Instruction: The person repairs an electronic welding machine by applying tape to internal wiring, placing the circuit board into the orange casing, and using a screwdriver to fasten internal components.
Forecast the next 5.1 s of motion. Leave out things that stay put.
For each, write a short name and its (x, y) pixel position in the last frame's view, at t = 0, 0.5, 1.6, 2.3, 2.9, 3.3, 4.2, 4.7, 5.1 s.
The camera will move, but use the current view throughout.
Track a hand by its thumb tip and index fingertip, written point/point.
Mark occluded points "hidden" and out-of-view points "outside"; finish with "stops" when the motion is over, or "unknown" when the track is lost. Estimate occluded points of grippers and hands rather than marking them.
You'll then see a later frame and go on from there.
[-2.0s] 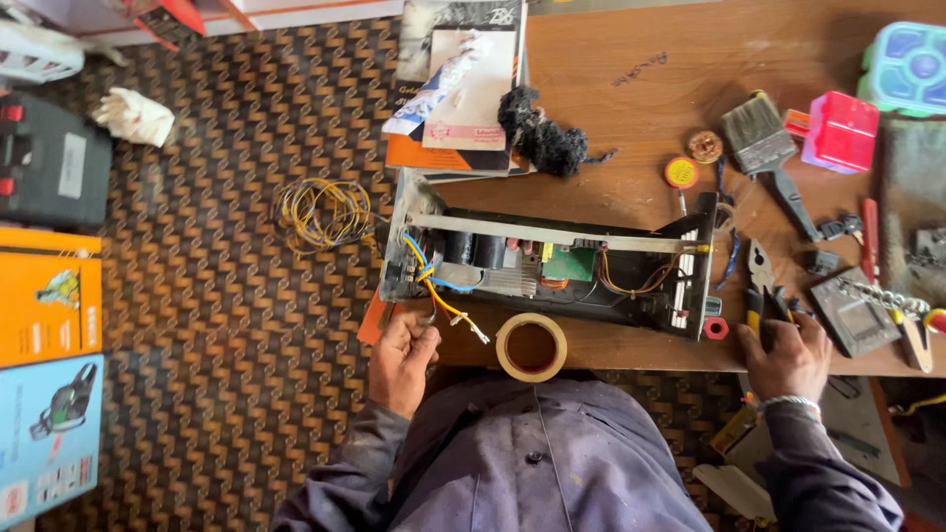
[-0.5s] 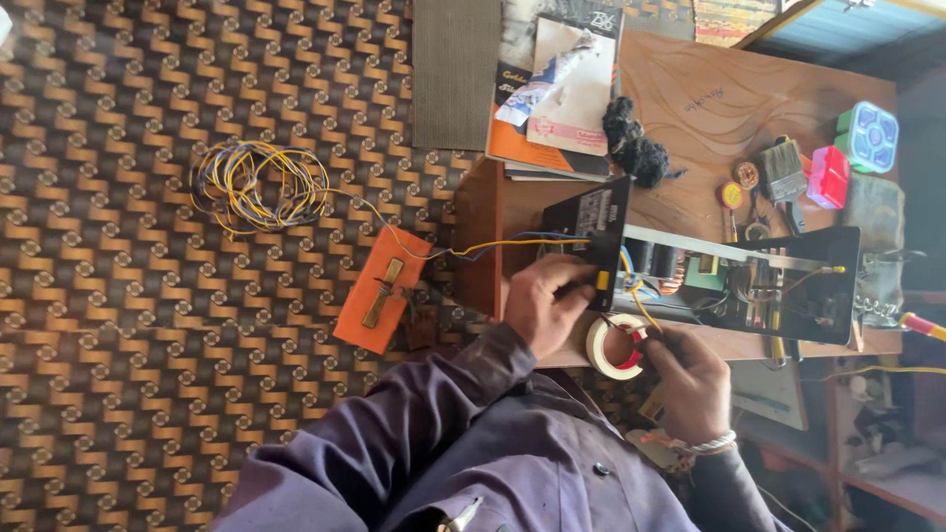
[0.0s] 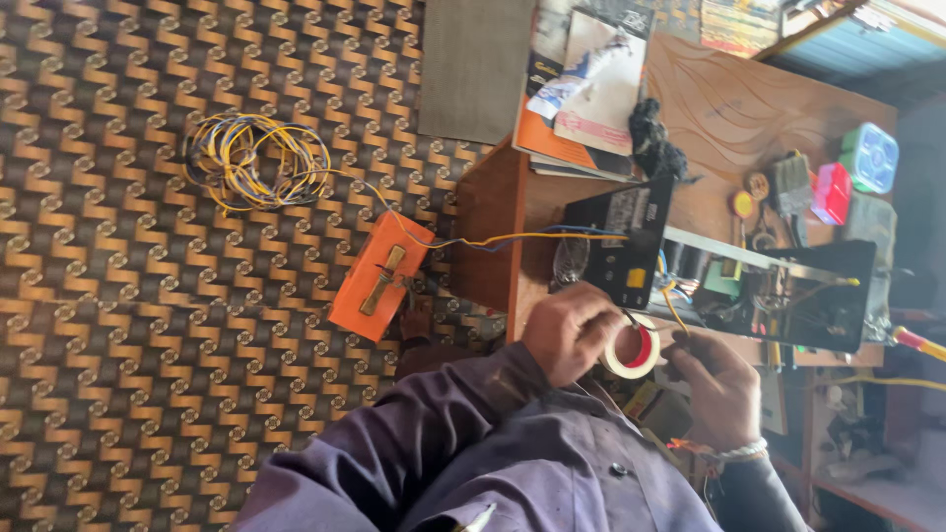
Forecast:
yellow wire with white-sleeved terminal: (674, 312) (678, 317) (652, 227) (766, 286) hidden hidden (763, 320) stops
blue wire with terminal: (662, 262) (662, 262) (662, 262) (730, 301) (708, 298) (687, 298) (667, 288) (677, 297) (717, 306)
left hand: (615, 319)/(616, 317) (700, 356)/(714, 342) (700, 231)/(693, 219) (780, 303)/(779, 291) (792, 308)/(742, 286) (786, 306)/(733, 286) (802, 303)/(746, 277) (784, 293)/(778, 254) (660, 353)/(650, 312)
right hand: (682, 352)/(680, 337) (710, 393)/(697, 350) (670, 362)/(651, 350) (737, 333)/(719, 317) (687, 312)/(679, 292) (674, 306)/(670, 291) (673, 294)/(672, 289) (666, 310)/(667, 299) (683, 317)/(680, 307)

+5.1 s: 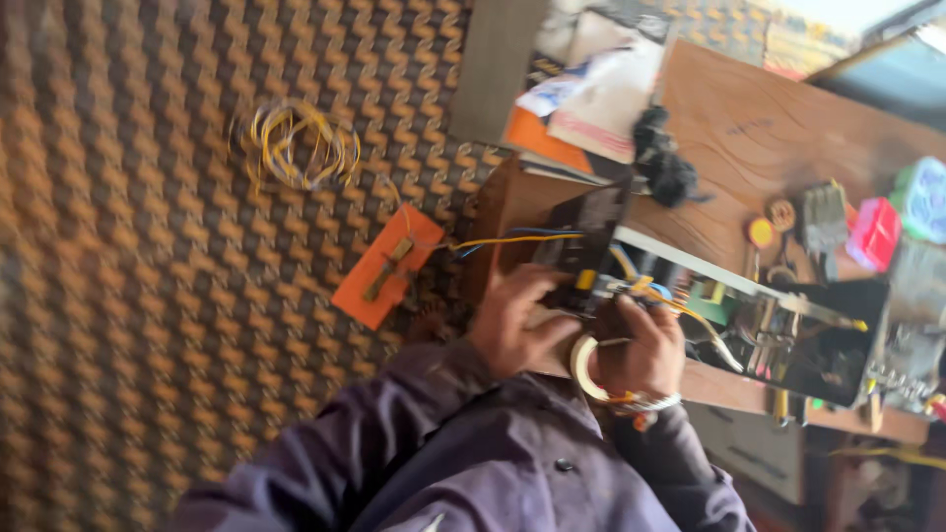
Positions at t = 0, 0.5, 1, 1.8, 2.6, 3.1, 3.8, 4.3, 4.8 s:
yellow wire with white-sleeved terminal: (686, 312) (686, 312) (686, 312) (686, 312) (686, 312) (686, 312) (658, 327) (661, 281) (662, 282)
blue wire with terminal: (658, 291) (643, 293) (628, 295) (656, 292) (658, 295) (668, 298) (762, 301) stops
left hand: (574, 323)/(569, 277) (568, 315)/(571, 288) (620, 264)/(632, 247) (655, 241)/(643, 224) (662, 246)/(647, 233) (653, 241)/(651, 232) (660, 281)/(636, 265) (664, 264)/(636, 246) (668, 260)/(646, 249)
right hand: (628, 303)/(625, 292) (641, 312)/(635, 293) (587, 300)/(587, 289) (591, 281)/(590, 274) (583, 281)/(583, 281) (595, 297)/(611, 270) (637, 357)/(624, 335) (620, 293)/(620, 287) (611, 291)/(615, 285)

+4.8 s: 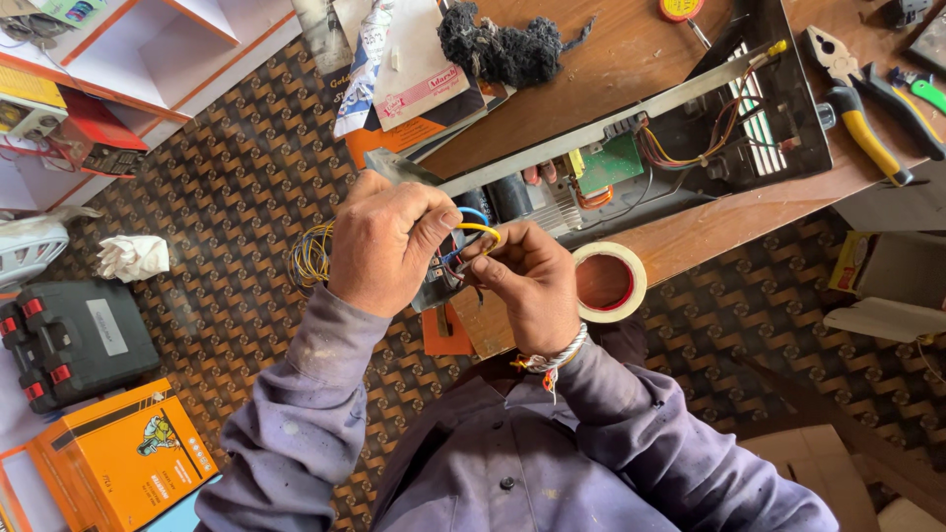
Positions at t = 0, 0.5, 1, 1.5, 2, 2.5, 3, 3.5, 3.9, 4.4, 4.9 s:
yellow wire with white-sleeved terminal: (482, 229) (480, 239) (479, 242) (481, 257) (495, 244) (484, 237) (478, 261) stops
left hand: (460, 209)/(446, 212) (458, 215)/(448, 219) (459, 212)/(452, 220) (469, 222)/(455, 226) (470, 223)/(456, 229) (456, 208)/(451, 223) (454, 213)/(453, 227) (442, 213)/(456, 222) (449, 214)/(452, 230) (450, 214)/(454, 229) (446, 218)/(456, 221)
right hand: (479, 260)/(484, 248) (471, 268)/(478, 253) (472, 268)/(481, 252) (472, 274)/(482, 269) (496, 276)/(509, 237) (494, 270)/(505, 245) (475, 275)/(469, 261) (473, 273)/(477, 262) (478, 275)/(481, 265) (475, 275)/(480, 264) (464, 277)/(472, 266)

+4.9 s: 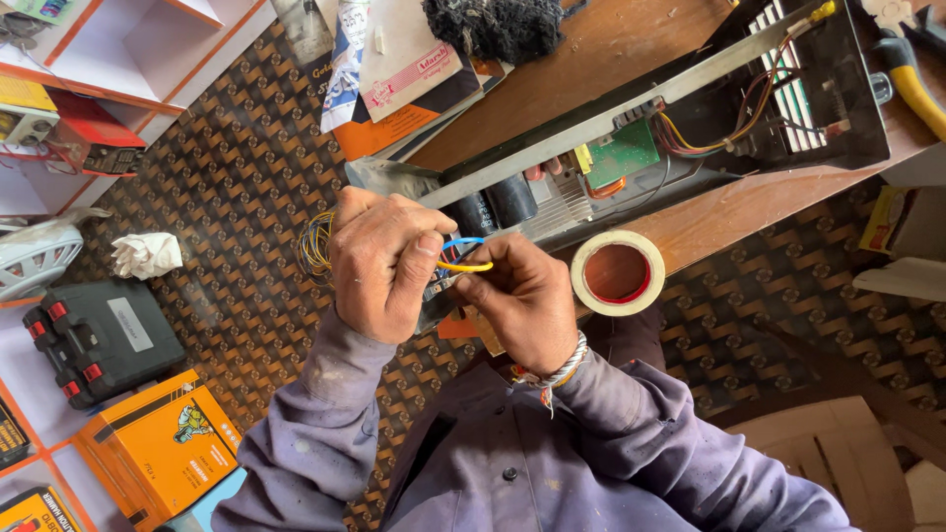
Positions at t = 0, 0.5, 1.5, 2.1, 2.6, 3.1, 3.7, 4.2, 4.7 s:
dark red wire with white-sleeved terminal: hidden hidden (470, 296) (507, 243) (476, 209) (450, 192) (473, 299) (465, 281) (503, 286)
left hand: (433, 229)/(446, 229) (419, 234)/(445, 224) (457, 239)/(451, 230) (439, 232)/(436, 219) (434, 266)/(430, 245) (424, 272)/(431, 248) (437, 257)/(430, 247) (435, 258)/(427, 248) (417, 272)/(411, 259)
right hand: (463, 280)/(471, 268) (449, 282)/(459, 279) (476, 313)/(478, 302) (518, 257)/(512, 246) (495, 224)/(497, 214) (473, 208)/(476, 201) (502, 300)/(483, 289) (479, 287)/(473, 273) (517, 301)/(515, 285)

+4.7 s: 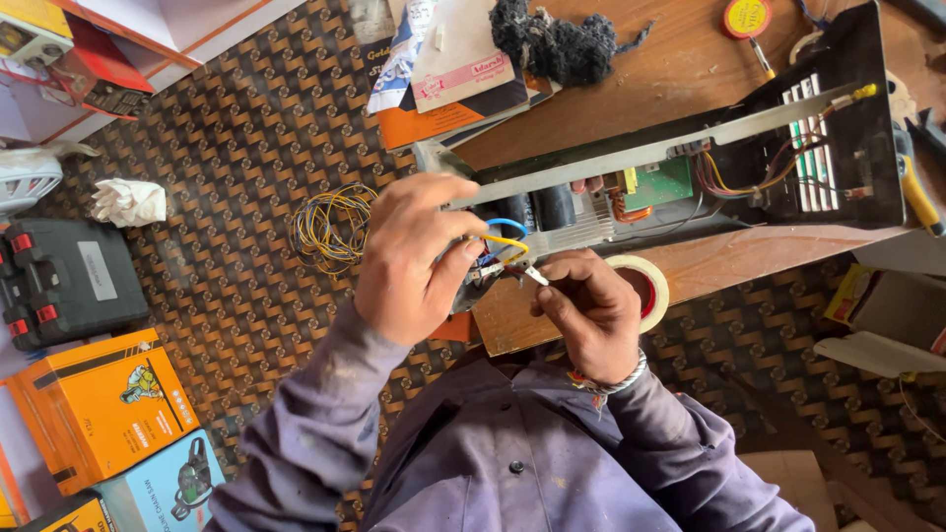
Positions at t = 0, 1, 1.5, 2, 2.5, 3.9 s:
dark red wire with white-sleeved terminal: (535, 276) (526, 278) (504, 308) (498, 291) (528, 290) (459, 273)
left hand: (472, 243)/(473, 229) (524, 365)/(519, 308) (504, 354)/(504, 301) (474, 325)/(481, 289) (478, 290)/(500, 244) (470, 271)/(473, 253)
right hand: (547, 293)/(548, 277) (519, 280)/(517, 268) (544, 273)/(511, 273) (511, 265)/(503, 264) (521, 276)/(503, 254) (502, 277)/(499, 260)

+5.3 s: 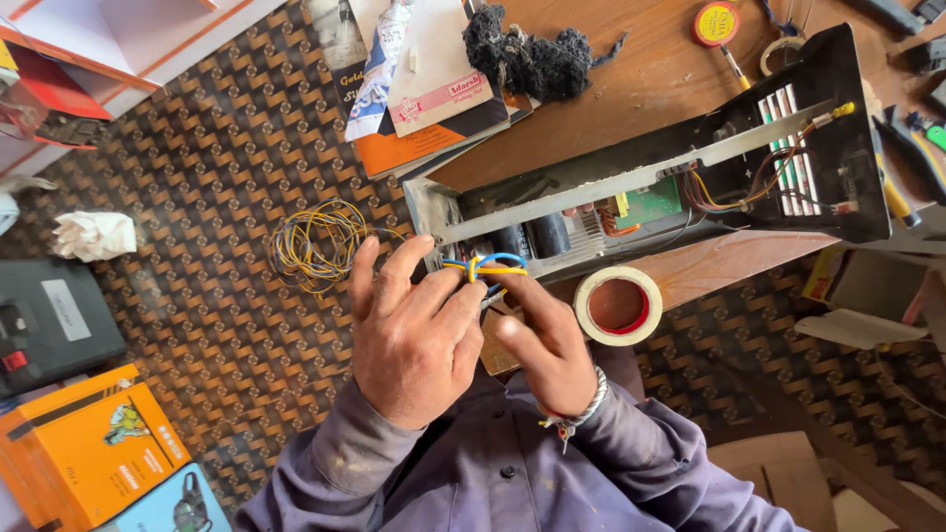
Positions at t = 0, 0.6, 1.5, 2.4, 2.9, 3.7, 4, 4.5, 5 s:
yellow wire with white-sleeved terminal: (504, 270) (484, 270) (491, 271) (496, 269) (497, 268) (505, 260) (502, 271) stops
left hand: (471, 309)/(477, 287) (461, 294)/(470, 284) (451, 304)/(477, 285) (474, 285)/(475, 277) (484, 282)/(478, 282) (479, 286)/(486, 277) (468, 301)/(472, 280) (458, 318)/(460, 296) (456, 316)/(460, 293)
right hand: (496, 324)/(488, 280) (467, 285)/(460, 271) (483, 285)/(471, 268) (483, 286)/(478, 269) (485, 293)/(475, 277) (484, 293)/(474, 278) (525, 304)/(508, 279) (514, 315)/(503, 310) (509, 306)/(508, 301)

